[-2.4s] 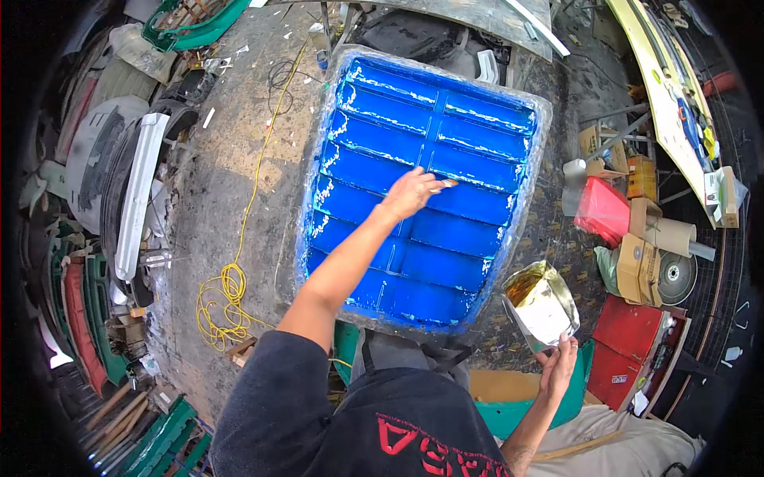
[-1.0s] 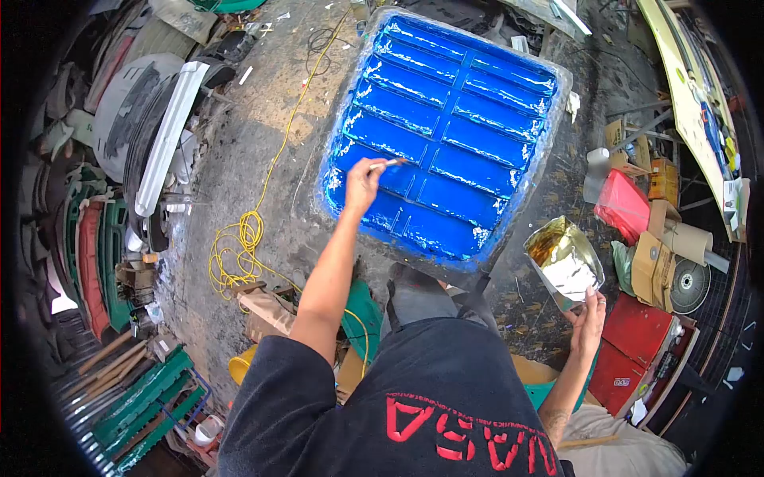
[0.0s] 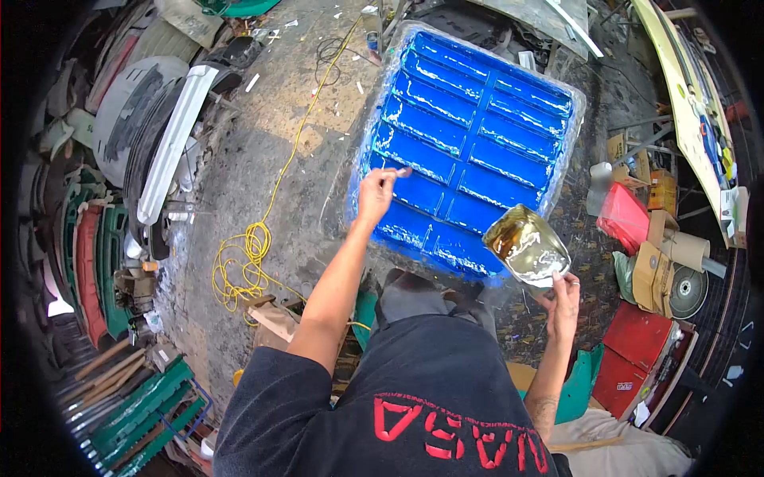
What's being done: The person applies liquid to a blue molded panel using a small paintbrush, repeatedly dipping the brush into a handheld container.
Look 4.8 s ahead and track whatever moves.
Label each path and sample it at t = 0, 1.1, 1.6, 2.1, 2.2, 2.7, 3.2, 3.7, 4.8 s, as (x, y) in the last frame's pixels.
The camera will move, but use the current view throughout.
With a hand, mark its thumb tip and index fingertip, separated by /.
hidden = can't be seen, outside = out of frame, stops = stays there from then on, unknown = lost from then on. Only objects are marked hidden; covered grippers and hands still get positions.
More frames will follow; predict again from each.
small paintbrush: (399, 173) (415, 194) (366, 176) (386, 182) (391, 184) (422, 198) hidden hidden (413, 189)
cut-open shiny metal can: (526, 247) (446, 202) (442, 213) (534, 247) (547, 249) (566, 245) (571, 240) (577, 239) (574, 323)
left hand: (392, 175)/(394, 173) (419, 191)/(421, 188) (356, 169)/(356, 171) (424, 196)/(420, 199) (392, 177)/(392, 185) (422, 187)/(421, 193) (442, 201)/(441, 205) (421, 192)/(422, 194) (412, 178)/(411, 183)
right hand: (557, 275)/(562, 270) (456, 213)/(480, 209) (459, 225)/(481, 225) (559, 275)/(562, 274) (571, 277)/(573, 276) (594, 268)/(594, 267) (600, 258)/(600, 255) (607, 259)/(606, 254) (593, 353)/(588, 350)

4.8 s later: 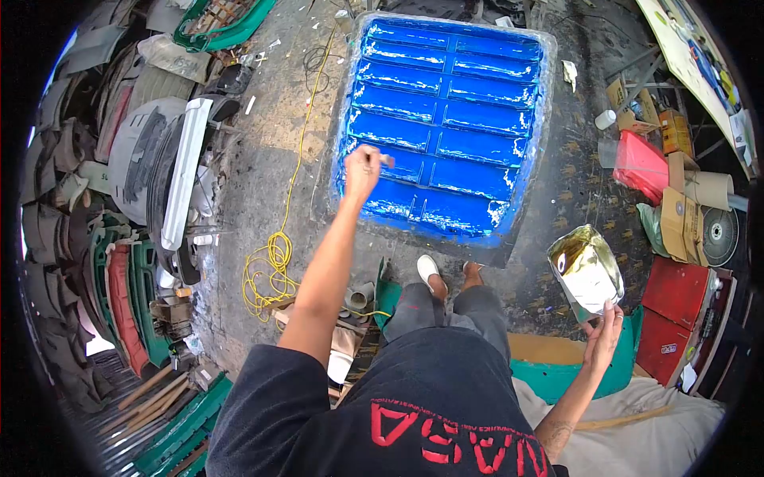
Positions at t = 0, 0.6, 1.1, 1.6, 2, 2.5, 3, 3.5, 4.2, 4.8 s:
small paintbrush: (382, 159) (398, 169) (443, 144) (382, 150) (339, 136) (374, 158) (422, 164) hidden hidden (414, 152)
cut-open shiny metal can: (585, 272) (582, 236) (534, 185) (439, 168) (469, 171) (510, 212) (547, 230) (567, 239) (554, 233) (551, 229)
left hand: (377, 148)/(380, 153) (390, 157)/(389, 160) (431, 144)/(436, 139) (368, 144)/(375, 144) (335, 137)/(338, 135) (364, 151)/(365, 154) (417, 155)/(415, 163) (376, 157)/(376, 159) (403, 162)/(401, 168) (408, 161)/(421, 152)
right hand: (612, 304)/(609, 302) (613, 265)/(613, 262) (560, 202)/(576, 193) (452, 175)/(482, 178) (492, 186)/(510, 193) (525, 232)/(542, 238) (562, 251)/(571, 256) (583, 259)/(592, 262) (579, 266)/(583, 267) (577, 263)/(581, 263)

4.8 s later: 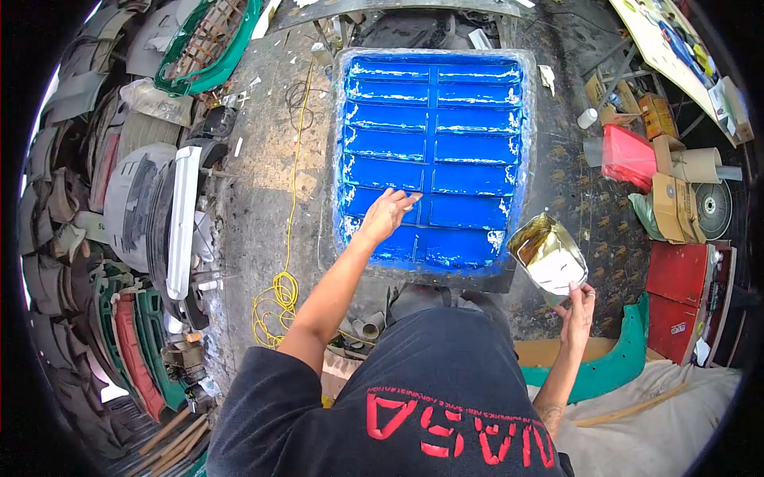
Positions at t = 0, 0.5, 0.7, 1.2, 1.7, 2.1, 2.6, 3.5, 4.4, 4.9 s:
small paintbrush: (412, 198) (412, 210) (411, 229) (429, 235) (424, 230) (374, 204) (403, 201) (328, 193) (362, 193) (322, 204)
cut-open shiny metal can: (548, 255) (550, 253) (555, 249) (568, 239) (574, 237) (577, 239) (564, 235) (531, 233) (539, 236) (538, 231)
left hand: (407, 208)/(418, 198) (406, 222)/(415, 212) (407, 239)/(418, 230) (426, 248)/(436, 234) (424, 234)/(422, 228) (365, 198)/(368, 202) (395, 199)/(399, 202) (325, 193)/(328, 191) (363, 203)/(362, 200) (313, 207)/(318, 209)
right hand: (574, 284)/(578, 282) (575, 280)/(579, 278) (582, 276)/(585, 274) (595, 262)/(598, 258) (604, 259)/(606, 253) (608, 261)/(611, 254) (597, 255)/(597, 252) (566, 257)/(571, 254) (577, 254)/(579, 249) (574, 251)/(578, 245)

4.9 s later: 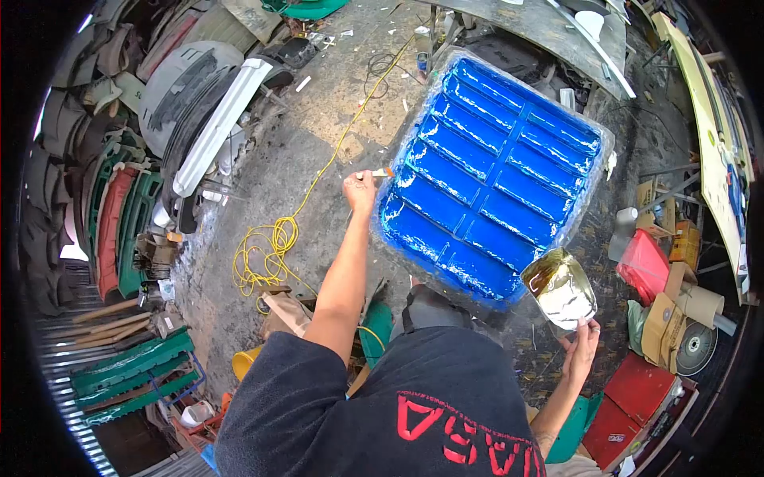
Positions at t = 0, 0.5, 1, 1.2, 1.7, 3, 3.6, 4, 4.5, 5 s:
small paintbrush: (377, 173) (383, 174) (385, 162) (417, 178) (455, 204) (426, 185) (463, 203) (451, 201) (430, 195) (406, 178)
cut-open shiny metal can: (560, 290) (538, 274) (499, 244) (500, 246) (485, 223) (544, 249) (572, 267) (576, 276) stops
left hand: (368, 171)/(371, 175) (372, 169)/(374, 173) (383, 166)/(384, 161) (417, 190)/(420, 181) (449, 204)/(454, 200) (419, 190)/(421, 185) (457, 203)/(459, 201) (446, 197)/(445, 196) (421, 192)/(425, 196) (401, 178)/(401, 178)
right hand: (582, 320)/(586, 318) (562, 304)/(567, 304) (522, 269)/(535, 272) (520, 270)/(535, 274) (493, 237)/(516, 241) (567, 272)/(573, 276) (594, 285)/(597, 288) (598, 297)/(598, 299) (598, 294)/(599, 295) (593, 299)/(596, 299)

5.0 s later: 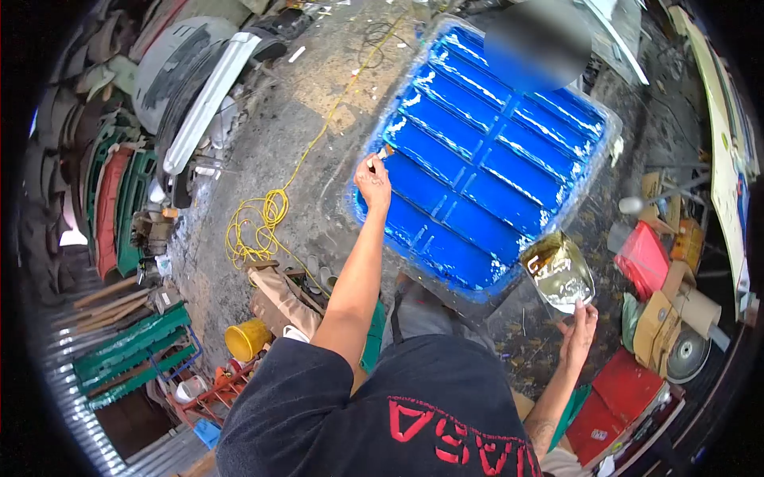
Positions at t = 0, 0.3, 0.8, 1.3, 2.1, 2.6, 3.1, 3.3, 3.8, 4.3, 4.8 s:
small paintbrush: (381, 155) (432, 192) (382, 158) (398, 173) (357, 165) (342, 180) (354, 176) (343, 169) (350, 181) (345, 189) (351, 173)
cut-open shiny metal can: (557, 273) (560, 273) (563, 280) (546, 285) (522, 281) (508, 281) (498, 281) (496, 280) (431, 236) (397, 215) (443, 250)
left hand: (375, 155)/(376, 155) (425, 193)/(428, 192) (374, 156)/(376, 158) (391, 167)/(396, 172) (349, 177)/(359, 167) (339, 181)/(344, 179) (347, 170)/(350, 171) (337, 164)/(341, 165) (337, 174)/(345, 175) (331, 182)/(338, 183) (340, 166)/(345, 166)
right hand: (579, 304)/(583, 304) (581, 306)/(584, 306) (585, 311)/(586, 312) (565, 320)/(568, 320) (539, 322)/(545, 320) (528, 322)/(532, 319) (512, 323)/(524, 321) (510, 321)/(523, 320) (446, 257)/(476, 253) (405, 228)/(442, 227) (460, 282)/(481, 280)

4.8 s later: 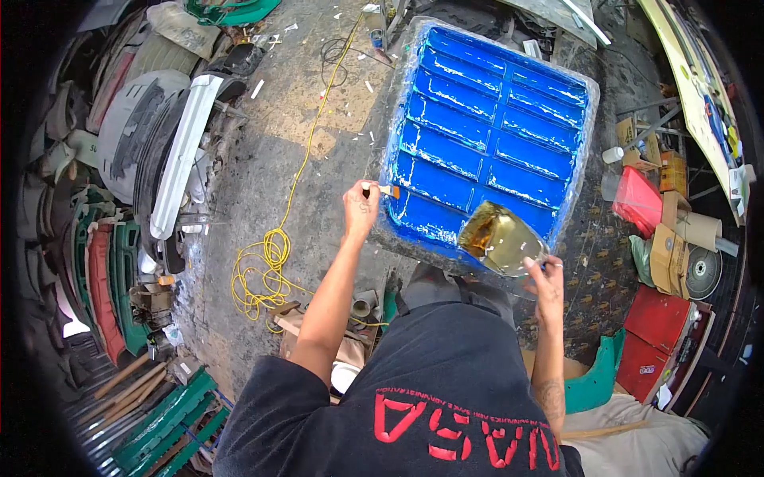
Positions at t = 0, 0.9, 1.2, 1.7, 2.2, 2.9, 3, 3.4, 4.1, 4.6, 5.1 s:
small paintbrush: (382, 190) (395, 209) (395, 231) (371, 204) (425, 213) (395, 200) (379, 193) (402, 195) (489, 230) (451, 224) (430, 216)
cut-open shiny metal can: (501, 240) (578, 263) (581, 264) (580, 266) (576, 268) (576, 260) (579, 260) (602, 263) (618, 254) (592, 254) (592, 257)
left hand: (371, 184)/(374, 184) (388, 229)/(400, 213) (389, 246)/(398, 232) (372, 205)/(371, 201) (417, 225)/(426, 214) (388, 197)/(388, 196) (378, 191)/(376, 188) (406, 206)/(405, 195) (490, 246)/(495, 233) (448, 225)/(446, 223) (423, 218)/(429, 218)
right hand: (528, 263)/(540, 257) (601, 291)/(601, 288) (605, 291)/(604, 286) (605, 292)/(605, 288) (600, 295)/(600, 293) (602, 287)/(603, 283) (605, 287)/(605, 283) (625, 290)/(622, 286) (642, 276)/(639, 271) (617, 269)/(618, 262) (617, 274)/(618, 266)

